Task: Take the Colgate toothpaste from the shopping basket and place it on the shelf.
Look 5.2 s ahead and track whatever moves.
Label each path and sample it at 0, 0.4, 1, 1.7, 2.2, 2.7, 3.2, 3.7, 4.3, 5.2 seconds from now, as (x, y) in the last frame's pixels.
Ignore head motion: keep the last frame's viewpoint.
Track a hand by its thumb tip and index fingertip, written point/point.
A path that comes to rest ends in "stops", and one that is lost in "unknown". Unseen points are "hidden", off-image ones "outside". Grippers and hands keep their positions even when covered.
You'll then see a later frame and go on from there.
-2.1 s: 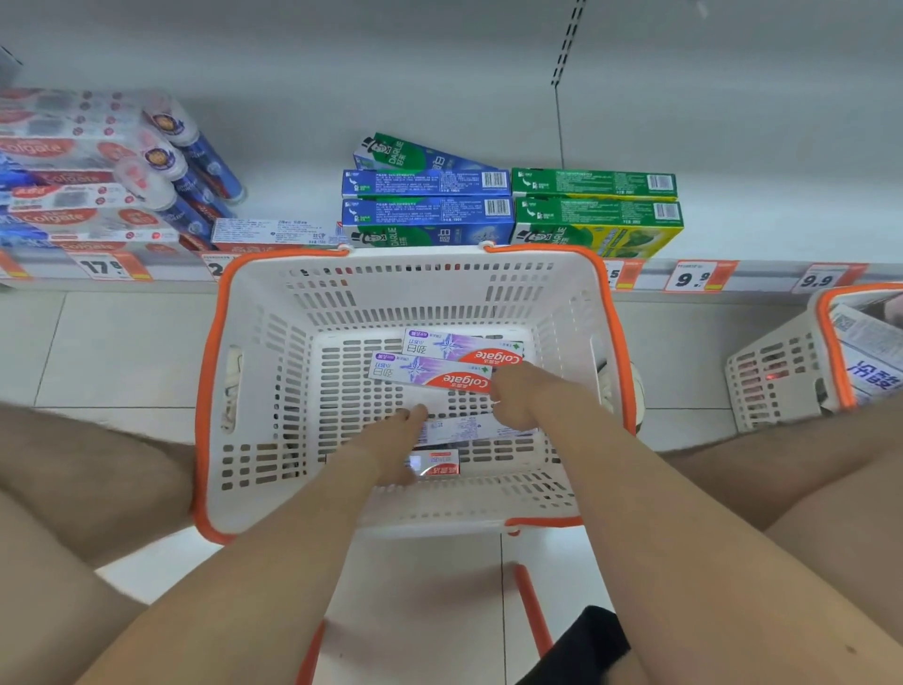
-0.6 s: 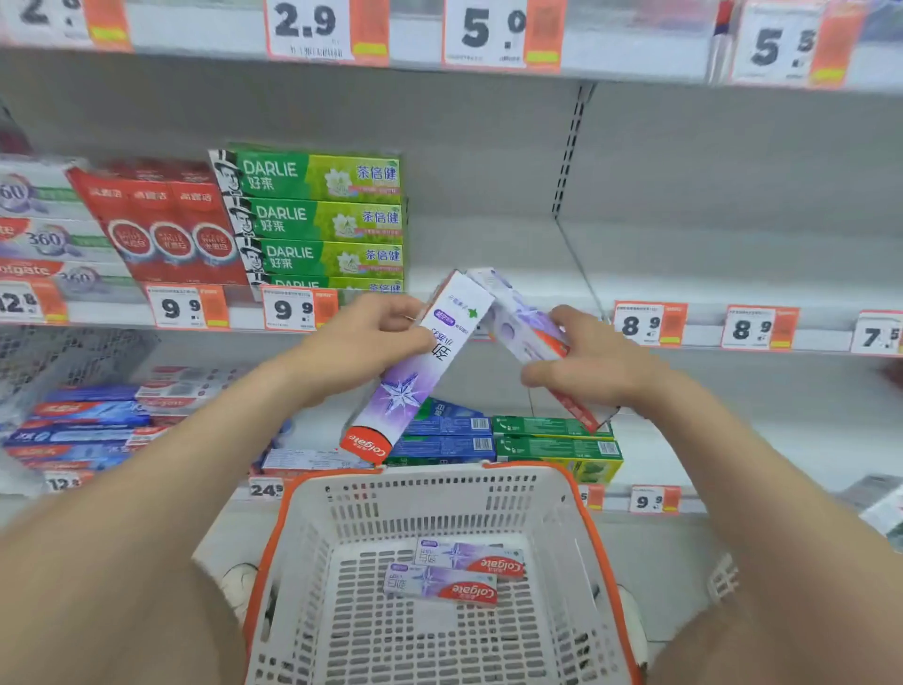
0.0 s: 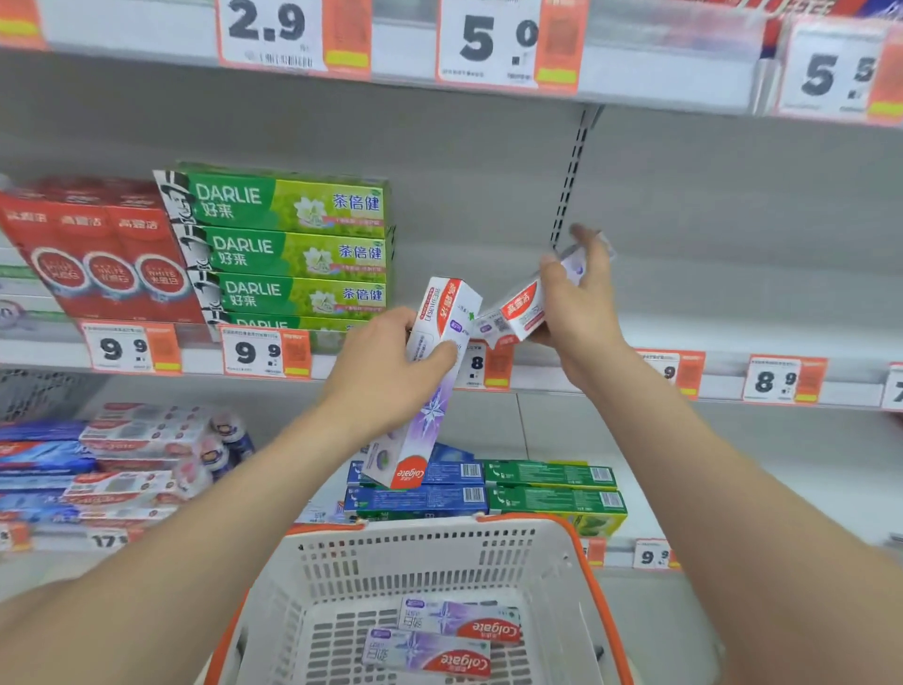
purple and white Colgate box: (533, 299) (540, 293) (487, 317) hidden hidden (460, 329) stops
purple and white Colgate box: (426, 384) (406, 397) (397, 379) (504, 319) (490, 331) (607, 261) (503, 277) (453, 301) (478, 313) (478, 313)
pair of purple Colgate boxes: (444, 637) (444, 637) (444, 637) (444, 637) (444, 637) (444, 637) (444, 637) (444, 637) (444, 637) (450, 669)
left hand: (452, 339)/(437, 341) (428, 351)/(406, 357) (423, 337)/(424, 326) (442, 351)/(432, 312) (439, 315)/(444, 325) (460, 321)/(460, 345) (430, 372)/(433, 306) (420, 385)/(430, 313) (443, 602)/(436, 586) outside/(432, 636)
right hand: (549, 267)/(566, 229) (545, 313)/(546, 271) (494, 323)/(472, 308) (576, 293)/(570, 315) (554, 316)/(549, 281) (587, 256)/(615, 246) (521, 303)/(488, 249) (464, 312)/(460, 295) (528, 596)/(523, 592) (517, 559)/(507, 559)

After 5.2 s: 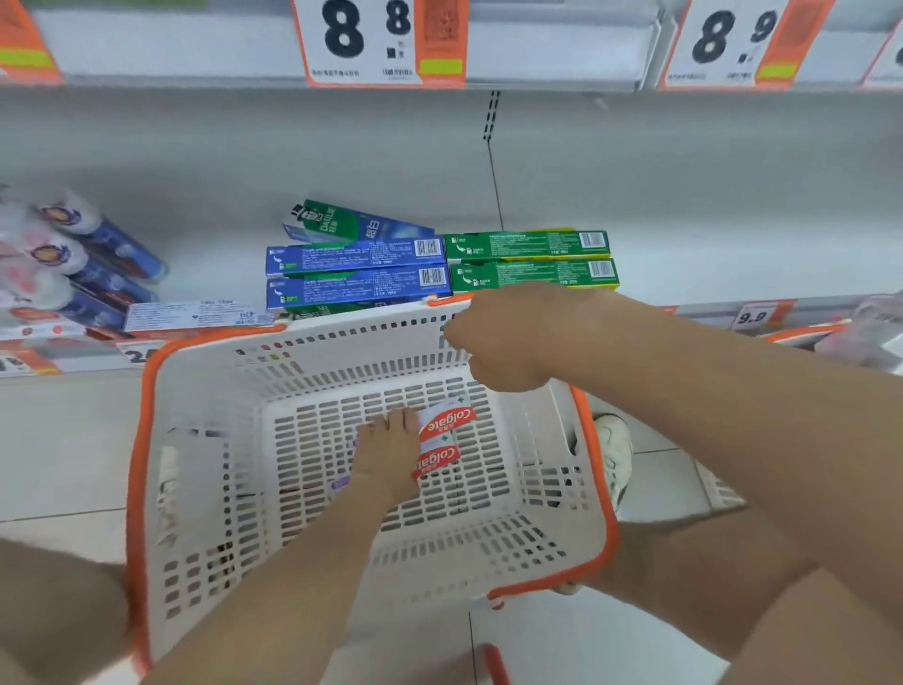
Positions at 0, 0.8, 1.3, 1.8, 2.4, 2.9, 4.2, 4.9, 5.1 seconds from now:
pair of purple Colgate boxes: (420, 441) (472, 323) (534, 113) outside outside outside outside stops
left hand: (414, 485)/(401, 416) (526, 328)/(441, 283) (498, 218)/(466, 124) outside outside outside outside outside outside
right hand: (484, 347)/(472, 347) (468, 310)/(455, 318) outside outside outside outside outside outside outside

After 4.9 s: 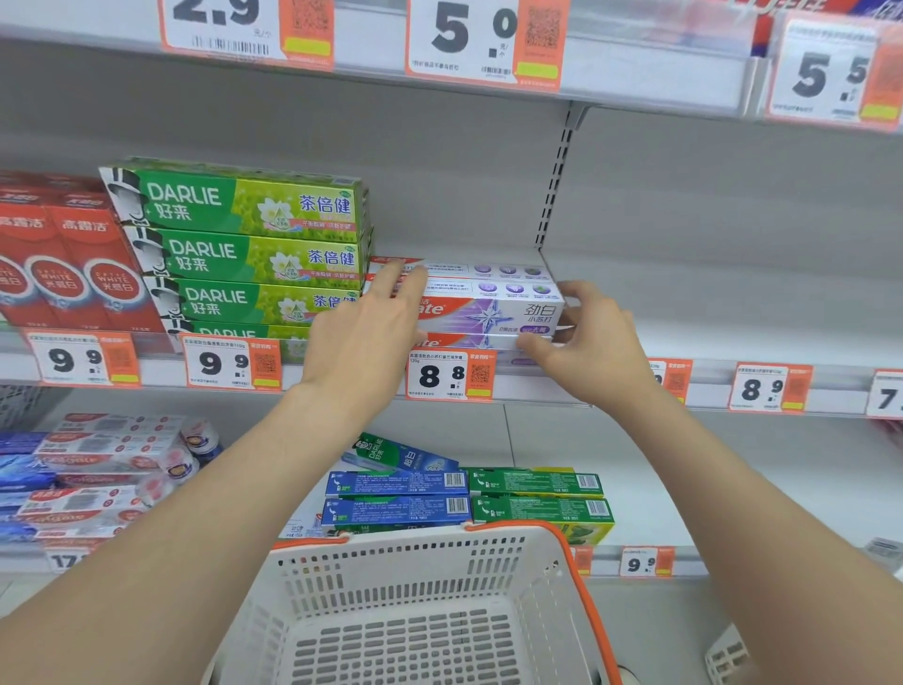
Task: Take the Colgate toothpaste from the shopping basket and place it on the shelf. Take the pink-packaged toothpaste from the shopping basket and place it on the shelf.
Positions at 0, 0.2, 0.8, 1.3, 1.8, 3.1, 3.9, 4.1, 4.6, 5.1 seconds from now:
white basket with orange rim: (416, 621) (416, 621) (416, 621) (416, 621) (416, 621) outside (268, 645) stops
white and orange basket of assorted toothpaste: (734, 657) (734, 657) (734, 657) (734, 657) (734, 657) (734, 657) (734, 657) (734, 657) outside outside
left hand: (423, 324)/(413, 261) (421, 324)/(414, 268) (384, 329)/(395, 279) (384, 326)/(399, 267) (472, 541)/(475, 526) outside (708, 643)/(681, 634) outside outside outside
right hand: (523, 337)/(551, 287) (528, 343)/(538, 301) (541, 333)/(537, 327) (541, 335)/(545, 335) (556, 560)/(566, 561) outside outside outside outside outside

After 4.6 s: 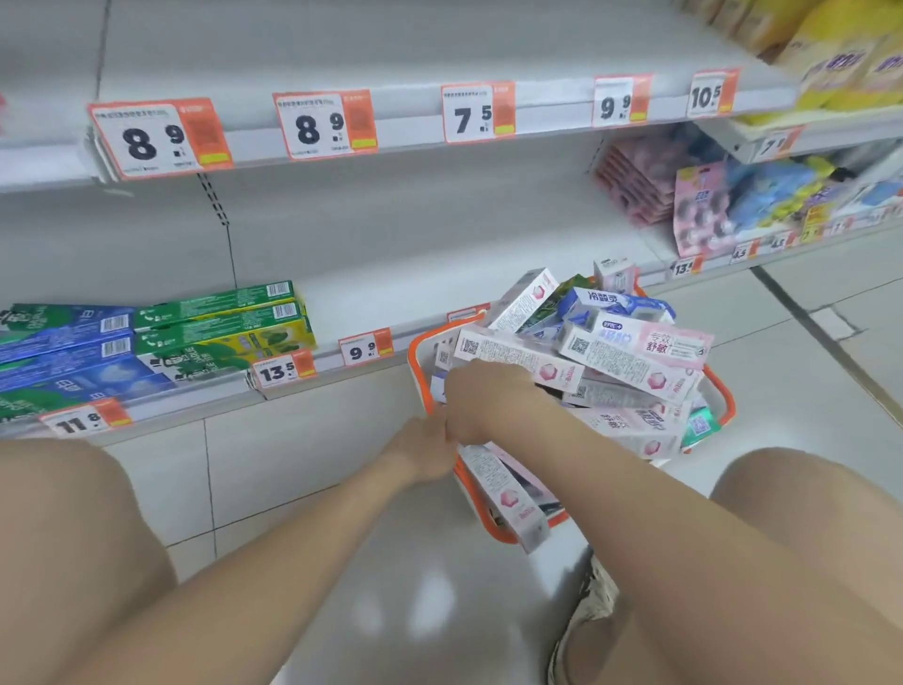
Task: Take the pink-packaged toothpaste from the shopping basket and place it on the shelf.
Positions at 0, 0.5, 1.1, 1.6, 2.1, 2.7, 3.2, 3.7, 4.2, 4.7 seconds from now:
white and orange basket of assorted toothpaste: (571, 410) (557, 406) (421, 436) (371, 375) stops
pink and white toothpaste box: (625, 362) (625, 362) (625, 362) (451, 423) (431, 362) (331, 203) (279, 50) outside (156, 39) (128, 16)
left hand: (445, 438)/(447, 437) (426, 423)/(436, 413) (260, 475)/(259, 460) (316, 311)/(315, 330) (332, 356)/(320, 373) (298, 167)/(336, 204) (240, 69)/(258, 60) (104, 88)/(21, 3) (181, 221)/(166, 211) (322, 406)/(307, 366)
right hand: (467, 415)/(463, 399) (456, 360)/(456, 356) (412, 356)/(400, 344) (379, 393)/(409, 374) (367, 342)/(375, 320) (338, 117)/(364, 119) (328, 99)/(319, 81) (269, 42)/outside (294, 89)/(236, 25) (426, 321)/(416, 327)

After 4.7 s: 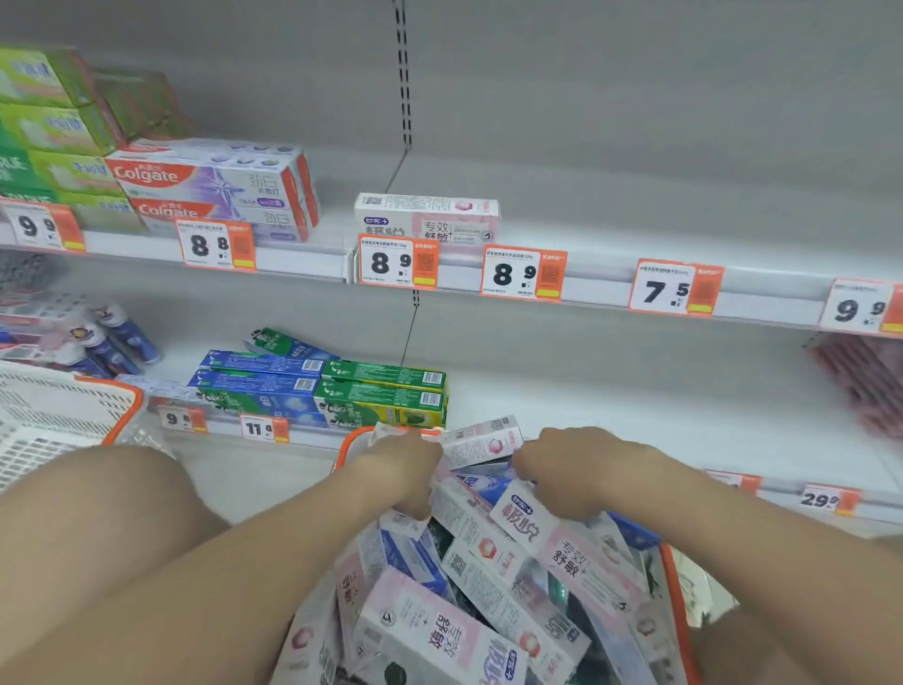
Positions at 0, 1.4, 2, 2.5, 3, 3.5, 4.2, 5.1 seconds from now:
pink and white toothpaste box: (426, 220) (426, 220) (426, 220) (426, 220) (426, 220) (424, 206) (422, 192) (428, 190)
pink and white toothpaste box: (569, 548) (544, 228) (403, 181) (398, 178) (391, 174) (402, 174) (412, 174) (427, 172)
pink and white toothpaste box: hidden (462, 306) (397, 284) (410, 186) (496, 236) (454, 189) (431, 219) (430, 215)
left hand: (424, 513)/(427, 465) (432, 208)/(426, 256) (380, 191)/(382, 232) (330, 164)/(361, 197) (490, 202)/(492, 194) (385, 123)/(399, 180) (382, 191)/(371, 201) (378, 178)/(375, 197)
right hand: (552, 476)/(540, 476) (557, 235)/(564, 204) (429, 187)/(390, 167) (475, 159)/(475, 144) (475, 200)/(516, 149) (491, 206)/(493, 183) (468, 175)/(454, 176) (494, 227)/(478, 221)

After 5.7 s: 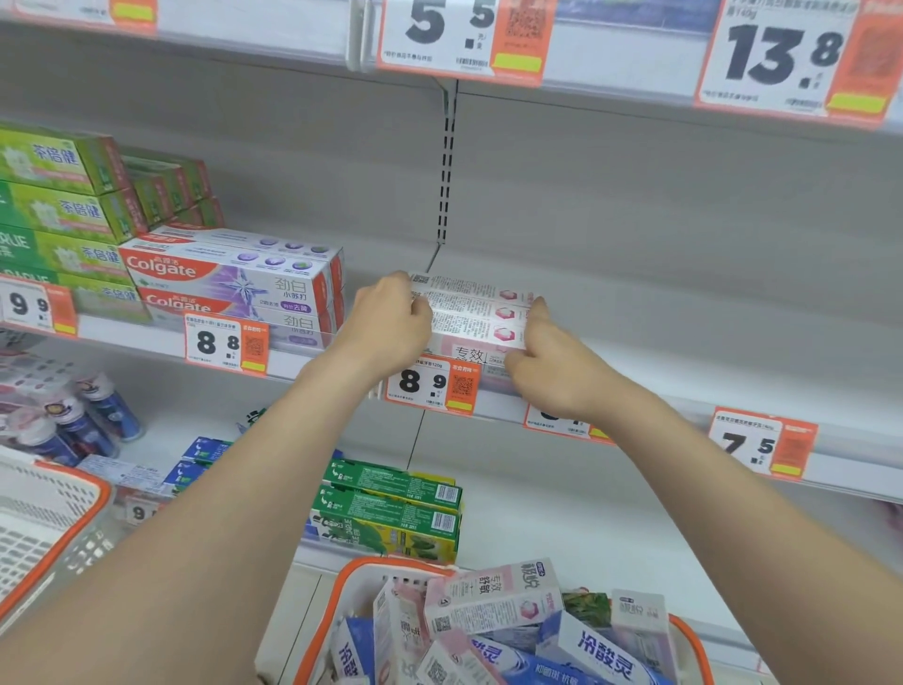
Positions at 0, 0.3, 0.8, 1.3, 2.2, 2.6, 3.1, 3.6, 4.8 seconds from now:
pink and white toothpaste box: hidden hidden outside outside outside (530, 578) (552, 469) (556, 407) (471, 337)
pink and white toothpaste box: outside outside outside outside (578, 513) (605, 433) (638, 349) (608, 351) (568, 354)
left hand: (415, 294)/(410, 313) (426, 298)/(421, 278) (509, 679)/(512, 635) outside (477, 539)/(451, 555) (485, 418)/(451, 448) (482, 326)/(471, 376) (450, 307)/(478, 346) (426, 302)/(420, 286)
right hand: (520, 351)/(527, 311) (548, 351)/(538, 306) outside outside (627, 496)/(630, 490) (716, 438)/(702, 419) (714, 345)/(716, 333) (695, 344)/(645, 321) (476, 269)/(477, 271)

